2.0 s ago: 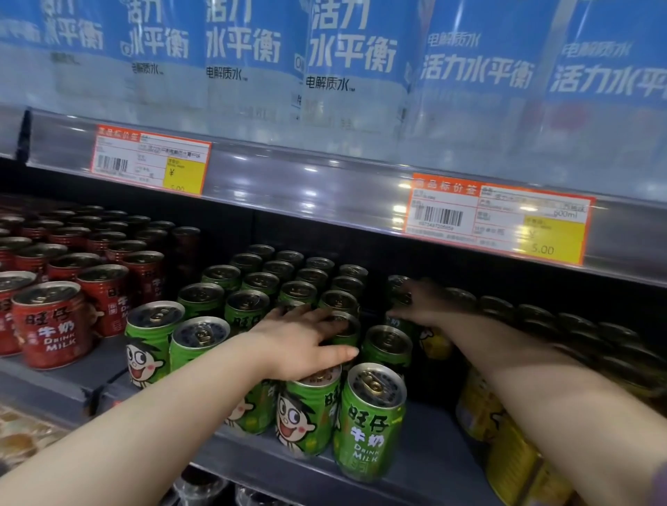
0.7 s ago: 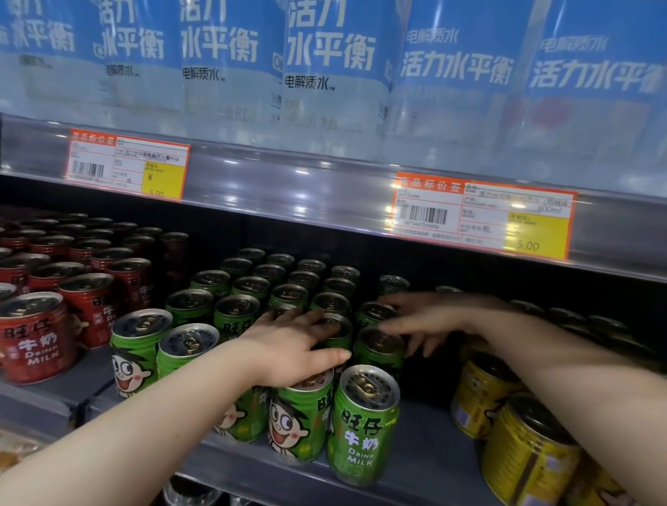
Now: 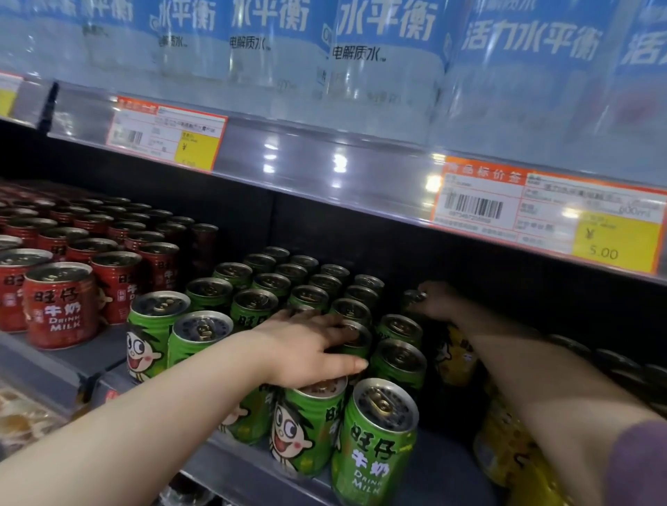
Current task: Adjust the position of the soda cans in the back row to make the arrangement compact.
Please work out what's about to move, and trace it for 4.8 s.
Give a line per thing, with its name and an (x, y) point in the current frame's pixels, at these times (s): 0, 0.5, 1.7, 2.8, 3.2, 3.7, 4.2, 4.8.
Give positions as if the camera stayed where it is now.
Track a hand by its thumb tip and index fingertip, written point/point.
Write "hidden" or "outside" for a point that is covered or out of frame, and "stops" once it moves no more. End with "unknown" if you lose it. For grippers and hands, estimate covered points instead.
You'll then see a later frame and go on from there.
green milk can: (156, 334) (156, 334) (156, 334) (155, 344) (163, 336) (166, 341) (161, 342) (141, 352)
green milk can: (199, 340) (199, 340) (199, 340) (199, 340) (199, 340) (197, 360) (196, 356) (199, 362)
green milk can: (248, 417) (248, 417) (240, 398) (243, 387) (245, 386) (247, 399) (247, 399) (253, 382)
green milk can: (307, 426) (307, 426) (307, 426) (312, 411) (307, 429) stops
green milk can: (414, 302) (398, 309) hidden hidden hidden hidden hidden hidden
left hand: (364, 362)/(363, 328) (364, 363)/(361, 330) (279, 405)/(305, 329) (195, 350)/(207, 285) (147, 355)/(180, 282) (159, 352)/(196, 291) (153, 353)/(199, 293) (193, 359)/(234, 310)
right hand: (403, 310)/(417, 300) (403, 313)/(398, 298) (341, 425)/(386, 356) (277, 411)/(301, 339) (215, 405)/(248, 330) (186, 367)/(203, 296) (160, 362)/(235, 296) (241, 400)/(261, 316)

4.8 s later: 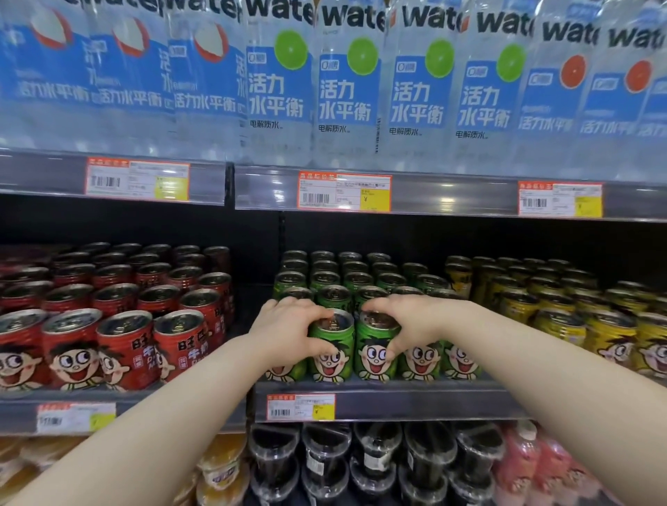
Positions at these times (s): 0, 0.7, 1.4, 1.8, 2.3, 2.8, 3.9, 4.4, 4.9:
green milk can: (285, 357) (289, 354) (290, 344) stops
green milk can: (420, 355) (421, 347) (422, 345) (439, 342) stops
yellow milk can: hidden hidden (558, 339) (558, 339) (568, 342) (556, 343) (563, 347) (557, 347) (545, 348)
yellow milk can: hidden hidden (608, 343) (608, 343) (624, 343) (602, 344) (605, 346) (604, 346) (599, 348)
left hand: (340, 343)/(337, 303) (322, 356)/(313, 297) (431, 345)/(419, 309) (573, 370)/(556, 324) (593, 361)/(543, 305) (578, 348)/(537, 308) (598, 362)/(530, 306) (599, 364)/(536, 311) (568, 365)/(529, 311)
right hand: (384, 355)/(357, 301) (427, 355)/(400, 302) (490, 394)/(484, 327) (647, 422)/(629, 379) (655, 358)/(631, 315) (603, 351)/(574, 305) (624, 354)/(566, 303) (618, 355)/(565, 304) (614, 356)/(562, 307)

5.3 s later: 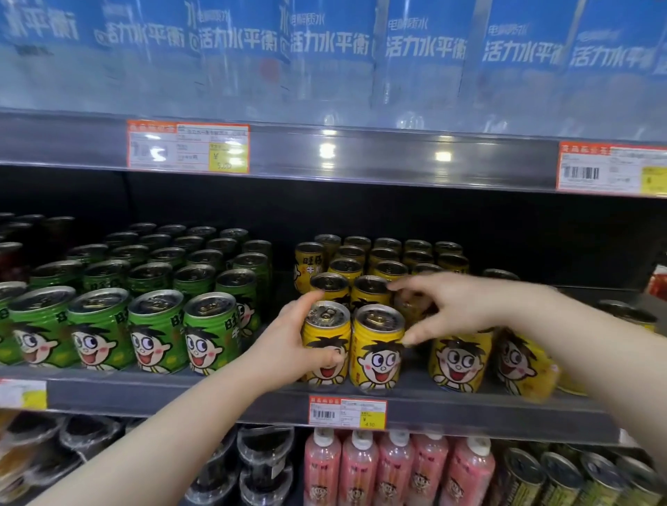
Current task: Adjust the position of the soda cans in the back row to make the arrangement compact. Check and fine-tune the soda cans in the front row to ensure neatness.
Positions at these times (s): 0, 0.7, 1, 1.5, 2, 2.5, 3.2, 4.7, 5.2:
yellow milk can: (460, 355) (439, 350) (431, 350) (433, 351) (433, 349) (434, 350) (435, 358) stops
yellow milk can: (525, 365) (525, 365) (525, 365) (525, 365) (525, 365) (525, 365) (533, 355) (484, 354) (484, 354)
yellow milk can: (590, 340) (590, 340) (590, 340) (590, 340) (590, 340) (590, 340) (590, 340) (567, 354) (551, 359)
left hand: (347, 357)/(326, 286) (343, 364)/(320, 302) (351, 376)/(320, 313) (351, 375)/(325, 315) (297, 263)/(315, 279) (302, 268)/(337, 295) (313, 273)/(340, 297) (419, 354)/(413, 296) (422, 355)/(413, 300)
right hand: (399, 339)/(380, 280) (438, 358)/(415, 291) (412, 384)/(441, 302) (417, 381)/(438, 313) (415, 383)/(440, 310) (415, 381)/(435, 309) (511, 353)/(531, 310) (565, 358)/(567, 319) (554, 368)/(533, 316)

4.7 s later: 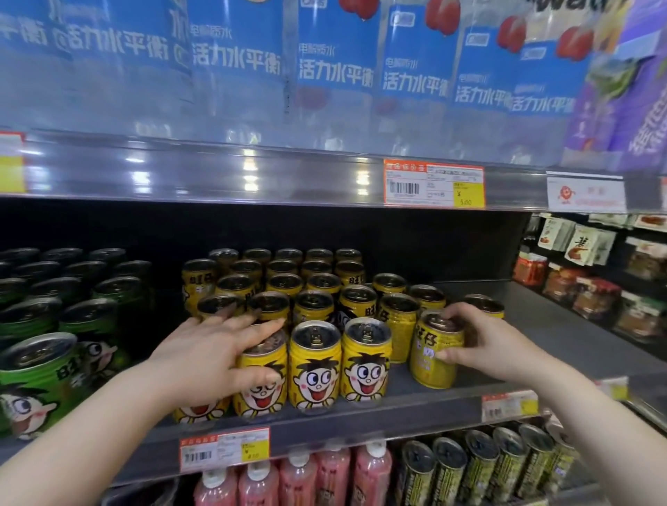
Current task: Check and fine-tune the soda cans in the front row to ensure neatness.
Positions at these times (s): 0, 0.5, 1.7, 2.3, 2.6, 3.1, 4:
yellow milk can: (436, 349) (420, 357) (413, 355) stops
yellow milk can: (484, 311) (484, 311) (476, 328) (457, 351) stops
left hand: (273, 380)/(291, 312) (277, 380)/(291, 316) (368, 360)/(361, 306) (374, 360)/(378, 315) (377, 360)/(377, 316) (385, 357)/(376, 314) (370, 297)/(356, 271)
right hand: (435, 354)/(437, 316) (423, 365)/(406, 318) (461, 324)/(480, 302) (460, 364)/(443, 313) (462, 365)/(439, 311) (431, 307)/(428, 292) (383, 295)/(380, 281)

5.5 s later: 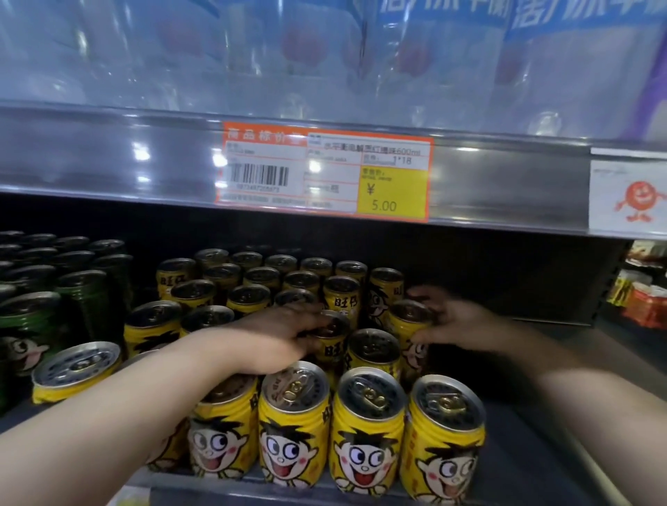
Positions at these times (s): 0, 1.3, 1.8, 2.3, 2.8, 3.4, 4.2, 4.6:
yellow milk can: (409, 334) (384, 295) (384, 295) hidden hidden hidden hidden hidden
yellow milk can: (373, 352) (371, 351) (382, 337) (381, 348) (381, 348) (385, 334) hidden hidden
yellow milk can: (329, 336) (328, 339) (325, 337) (324, 334) (342, 329) (341, 331) hidden hidden
yellow milk can: hidden hidden hidden (263, 335) (263, 335) (265, 335) (259, 333) (307, 342)
yellow milk can: (153, 324) (153, 324) (153, 324) hidden hidden hidden (161, 323) (166, 320)
left hand: (327, 336)/(343, 308) (330, 348)/(344, 306) (313, 358)/(338, 290) (264, 348)/(264, 298) (269, 352)/(274, 300) (268, 353)/(272, 302) (174, 324)/(183, 293) (172, 333)/(190, 296)
right hand: (410, 339)/(400, 296) (378, 368)/(351, 322) (384, 347)/(376, 303) (318, 352)/(310, 303) (332, 337)/(334, 290) (392, 339)/(384, 295) (245, 349)/(250, 303) (308, 361)/(291, 310)

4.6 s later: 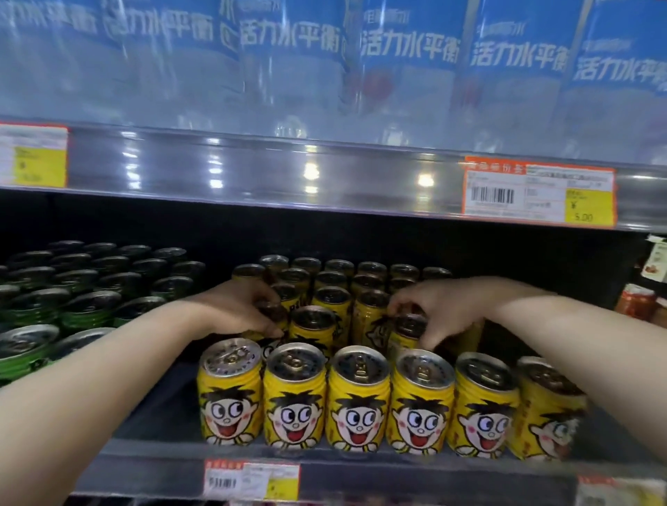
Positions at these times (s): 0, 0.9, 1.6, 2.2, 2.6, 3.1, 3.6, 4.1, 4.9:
yellow milk can: (313, 327) (314, 326) (412, 332) hidden hidden hidden hidden hidden hidden
yellow milk can: (268, 320) (271, 323) (354, 326) (351, 330) hidden hidden hidden hidden hidden
yellow milk can: (249, 274) (249, 274) (249, 274) (248, 291) (253, 293) (247, 297) (229, 307) (308, 326) (305, 327)
yellow milk can: (274, 265) (274, 265) (274, 265) (274, 265) (274, 265) (274, 265) (274, 265) (274, 265) (268, 280)
left hand: (284, 331)/(284, 298) (283, 337)/(287, 296) (365, 341)/(373, 303) (247, 291)/(243, 278) (195, 279)/(191, 272) (197, 288)/(200, 273) (185, 268)/(200, 259) (236, 278)/(250, 274) (203, 273)/(208, 255)
right hand: (414, 351)/(382, 308) (300, 333)/(304, 292) (405, 348)/(399, 303) (303, 294)/(302, 281) (231, 288)/(246, 256) (222, 304)/(232, 276) (211, 304)/(215, 258) (302, 342)/(272, 302) (251, 274)/(267, 252)

